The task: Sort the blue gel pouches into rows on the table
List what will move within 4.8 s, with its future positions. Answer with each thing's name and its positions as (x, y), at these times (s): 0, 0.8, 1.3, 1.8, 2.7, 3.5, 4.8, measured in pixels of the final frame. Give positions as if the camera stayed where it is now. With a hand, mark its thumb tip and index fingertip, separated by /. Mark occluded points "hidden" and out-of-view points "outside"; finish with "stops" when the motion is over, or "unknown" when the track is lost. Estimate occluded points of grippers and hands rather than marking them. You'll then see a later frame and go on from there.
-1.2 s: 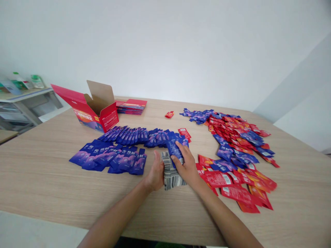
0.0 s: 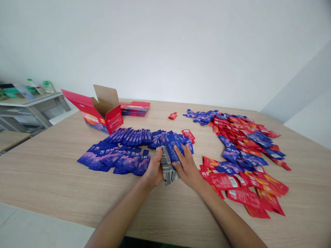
grey striped cloth: (167, 167) (164, 163) (169, 173) (163, 163) (163, 161) (192, 187) (181, 187)
blue gel pouch: (173, 151) (168, 153) (174, 156) (169, 166) (172, 166) (197, 147) (183, 152)
left hand: (161, 147)/(174, 147) (157, 148)/(170, 145) (165, 151)/(178, 148) (154, 145)/(170, 145) (163, 147)/(169, 150) (179, 162)/(184, 168) (173, 155)/(173, 158)
right hand: (173, 163)/(175, 148) (170, 166)/(170, 151) (167, 175)/(174, 149) (164, 191)/(166, 157) (178, 175)/(163, 164) (200, 148)/(200, 134) (181, 154)/(181, 148)

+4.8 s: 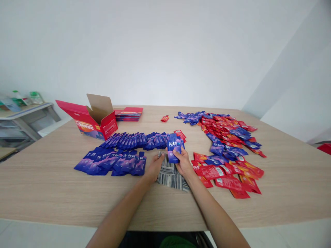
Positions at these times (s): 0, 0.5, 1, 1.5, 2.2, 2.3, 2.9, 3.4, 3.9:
blue gel pouch: (174, 149) (169, 152) (171, 151) (180, 146) (178, 147) (176, 148) (178, 148) (173, 153) (149, 159)
left hand: (166, 153)/(167, 157) (167, 154)/(165, 152) (162, 150)/(162, 153) (179, 175)/(175, 180) (168, 156)/(166, 157) (169, 155)/(164, 155) (163, 152)/(162, 158) (162, 152)/(163, 160) (148, 148)/(143, 155)
right hand: (173, 151)/(173, 146) (168, 154)/(169, 150) (169, 152)/(171, 149) (179, 146)/(181, 143) (181, 144)/(180, 145) (178, 146)/(177, 146) (179, 145)/(177, 146) (172, 150)/(172, 149) (170, 151)/(168, 153)

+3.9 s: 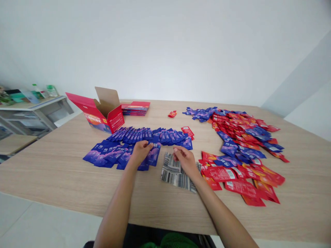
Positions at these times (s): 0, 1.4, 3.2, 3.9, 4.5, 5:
grey striped cloth: (179, 173) (184, 173) (165, 152) (156, 155) (159, 154) (162, 155)
blue gel pouch: (153, 155) (142, 162) stops
blue gel pouch: (229, 149) (213, 146) (180, 142) (161, 149) (160, 151) (159, 152)
left hand: (153, 144)/(147, 150) (174, 160)/(169, 160) (163, 146)/(170, 146) (150, 146)/(170, 143) (149, 145)/(173, 145) (146, 144)/(169, 144)
right hand: (175, 149)/(174, 150) (228, 144)/(223, 146) (186, 148)/(182, 141) (169, 165)/(165, 152) (164, 186)/(164, 156) (162, 179)/(163, 154)

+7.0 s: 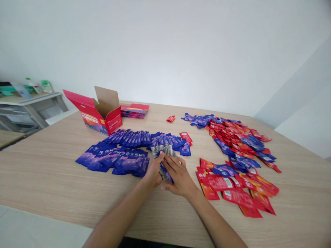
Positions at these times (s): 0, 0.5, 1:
blue gel pouch: (166, 169) (168, 162) (172, 164)
left hand: (165, 150)/(166, 153) (165, 150)/(161, 149) (167, 151)/(162, 150)
right hand: (160, 187)/(161, 161) (167, 165)/(170, 156) (171, 165)/(173, 164)

